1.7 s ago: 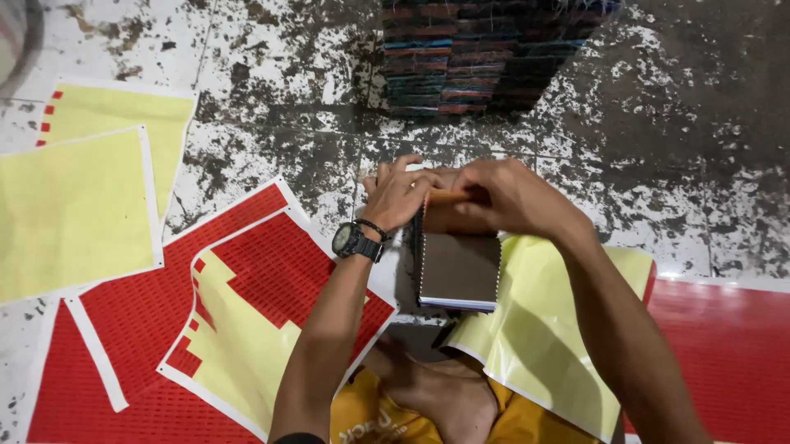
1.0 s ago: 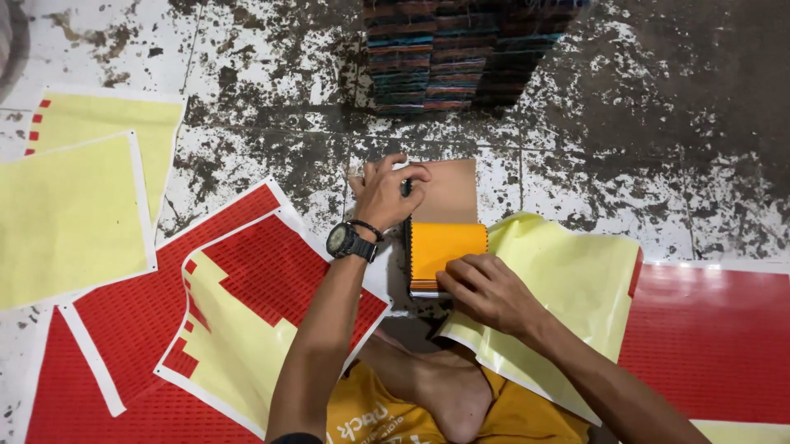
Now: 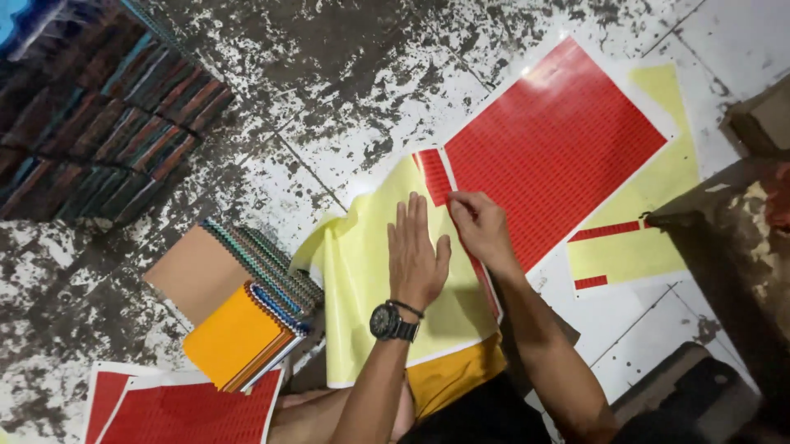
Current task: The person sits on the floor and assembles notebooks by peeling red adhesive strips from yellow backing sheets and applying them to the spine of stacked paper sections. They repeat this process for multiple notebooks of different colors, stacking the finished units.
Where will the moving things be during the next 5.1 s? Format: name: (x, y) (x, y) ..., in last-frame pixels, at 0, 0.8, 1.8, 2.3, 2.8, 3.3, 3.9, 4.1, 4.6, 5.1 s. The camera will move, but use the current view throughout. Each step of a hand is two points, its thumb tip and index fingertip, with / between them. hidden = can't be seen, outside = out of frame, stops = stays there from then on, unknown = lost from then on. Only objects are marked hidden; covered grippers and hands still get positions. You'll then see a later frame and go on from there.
small red label: hidden hidden hidden hidden hidden hidden (434, 195) (429, 195) (427, 205) (413, 197)
small red label: hidden hidden hidden hidden hidden (410, 174) (402, 179) (411, 181) (407, 190) (395, 184)
small red label: hidden (431, 210) (413, 196) (412, 190) (409, 186) (406, 164) (391, 166) (397, 163) (398, 177) (370, 174)
left hand: (445, 239)/(423, 198) (428, 215)/(428, 213) (425, 222)/(408, 195) (427, 224)/(410, 195) (427, 208)/(408, 188) (429, 201)/(402, 165) (423, 201)/(387, 171) (427, 198)/(394, 169) (426, 207)/(395, 183) (359, 194)/(367, 176)
right hand: (452, 206)/(450, 195) (443, 206)/(446, 195) (430, 204)/(446, 197) (434, 203)/(443, 198) (431, 199)/(442, 193) (446, 217)/(439, 201) (435, 206)/(436, 195) (441, 195)/(445, 181) (430, 190)/(440, 184) (390, 235)/(402, 208)

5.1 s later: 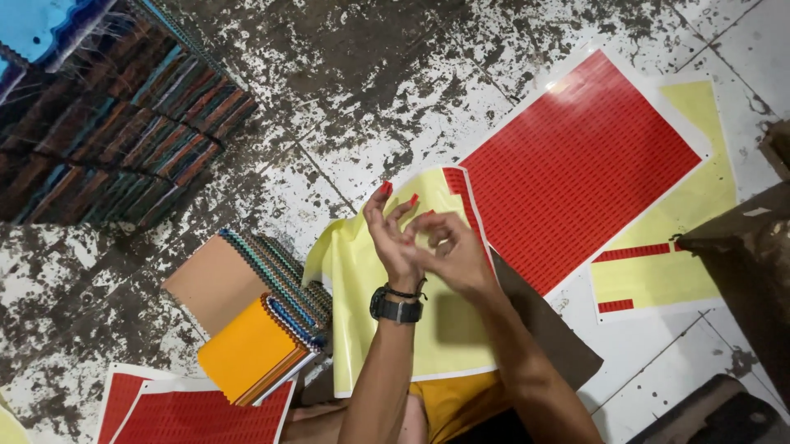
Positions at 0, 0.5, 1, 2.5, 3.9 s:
small red label: (431, 213) (411, 225) (342, 234) (170, 284) (170, 282)
small red label: (413, 200) (398, 211) (326, 221) hidden hidden
small red label: (388, 189) (375, 200) (300, 220) hidden hidden
small red label: hidden (396, 261) (320, 278) hidden hidden
left hand: (376, 210)/(384, 190) (370, 222)/(373, 203) (280, 245)/(290, 221) (123, 332)/(107, 310) (171, 302)/(165, 295)
right hand: (406, 252)/(419, 224) (446, 199)/(456, 194) (353, 282)/(361, 274) (179, 283)/(179, 277) (185, 278)/(185, 268)

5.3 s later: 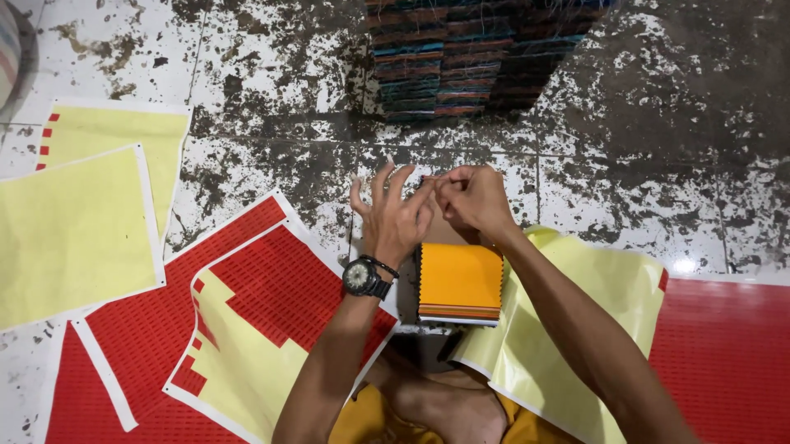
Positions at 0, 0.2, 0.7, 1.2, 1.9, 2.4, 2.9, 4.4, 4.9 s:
small red label: hidden hidden (408, 173) (430, 187) (434, 179) hidden hidden hidden hidden
left hand: (421, 199)/(426, 187) (423, 201)/(427, 189) (404, 193)/(400, 156) (422, 211)/(425, 168) (413, 192)/(427, 189) (395, 194)/(411, 169) (416, 199)/(427, 172) (402, 194)/(415, 167) (400, 185)/(408, 158)
right hand: (444, 190)/(439, 187) (447, 183)/(446, 159) (457, 203)/(457, 204) (444, 193)/(439, 192) (442, 196)/(438, 190) (445, 181)/(457, 190) (446, 200)/(441, 195) (459, 190)/(459, 184) (454, 217)/(456, 204)

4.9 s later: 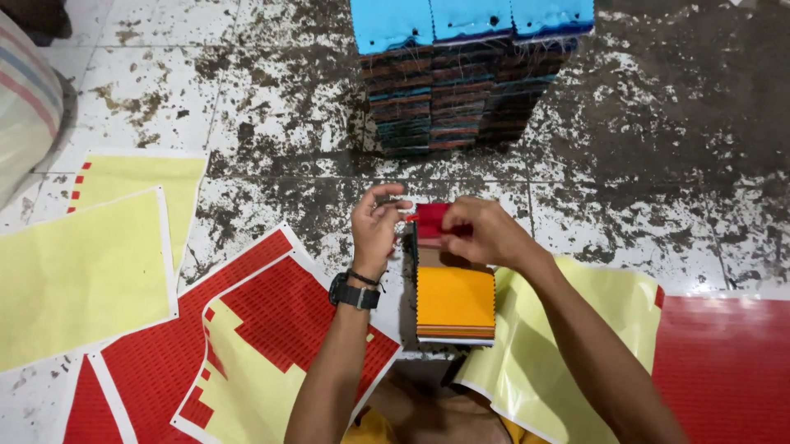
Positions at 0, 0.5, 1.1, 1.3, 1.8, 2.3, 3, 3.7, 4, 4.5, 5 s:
small red label: (411, 217) (425, 216) (431, 213) (427, 211) (427, 211) hidden hidden hidden hidden hidden hidden
left hand: (394, 213)/(400, 188) (408, 220)/(420, 196) (408, 221)/(422, 217) (399, 224)/(418, 208) (389, 216)/(402, 199) (419, 197)/(426, 183) (401, 215)/(411, 209) (410, 223)/(423, 218) (400, 216)/(416, 205) (410, 187)/(433, 183) (399, 211)/(404, 205)
right hand: (445, 241)/(447, 229) (432, 221)/(431, 220) (442, 215)/(441, 194) (440, 214)/(444, 212) (441, 212)/(450, 215) (435, 234)/(430, 225) (435, 218)/(434, 219) (443, 216)/(444, 211) (443, 212)/(445, 212) (427, 241)/(419, 237) (437, 217)/(432, 216)

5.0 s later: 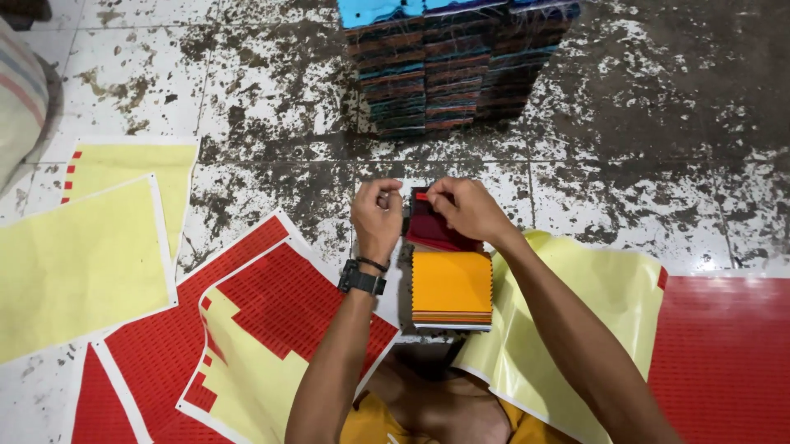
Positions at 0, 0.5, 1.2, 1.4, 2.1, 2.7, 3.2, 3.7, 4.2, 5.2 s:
left hand: (395, 194)/(400, 188) (403, 205)/(417, 198) (405, 196)/(425, 190) (404, 197)/(425, 201) (422, 200)/(424, 197) (405, 193)/(414, 188) (424, 219)/(422, 203) (420, 210)/(435, 208) (413, 222)/(433, 214) (641, 369)/(650, 330)
right hand: (435, 200)/(430, 199) (426, 204)/(431, 196) (434, 232)/(437, 225) (439, 234)/(434, 214) (438, 225)/(434, 208) (440, 211)/(437, 190) (459, 265)/(456, 264) (450, 331)/(441, 294) (455, 324)/(445, 297) (672, 336)/(682, 322)

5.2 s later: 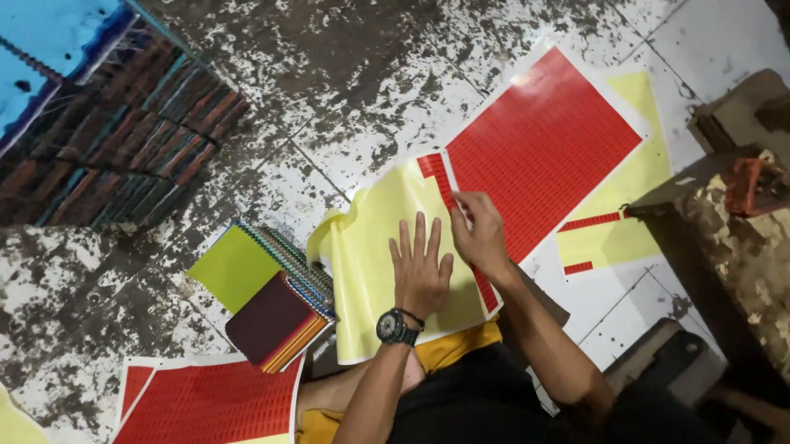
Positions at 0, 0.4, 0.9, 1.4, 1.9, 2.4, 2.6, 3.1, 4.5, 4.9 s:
curled yellow backing sheet with red labels: (405, 261) (398, 271) stops
small red label: hidden hidden hidden (416, 185) (407, 181) (408, 182) (407, 181) (403, 179) (388, 180) (384, 182)
small red label: hidden hidden hidden hidden hidden hidden hidden (419, 189) (403, 202) (401, 200)
left hand: (449, 253)/(439, 219) (447, 272)/(436, 240) (430, 190)/(422, 185) (419, 198)/(414, 190) (418, 198)/(407, 185) (418, 200)/(407, 186) (418, 200)/(406, 185) (420, 194)/(402, 184) (422, 210)/(390, 183) (419, 212)/(391, 183)
right hand: (454, 210)/(453, 195) (422, 193)/(433, 187) (435, 193)/(434, 183) (421, 187)/(428, 182) (423, 186)/(432, 180) (426, 187)/(427, 183) (426, 185)/(427, 182) (423, 175)/(437, 172) (412, 184)/(419, 180) (417, 179)/(419, 176)

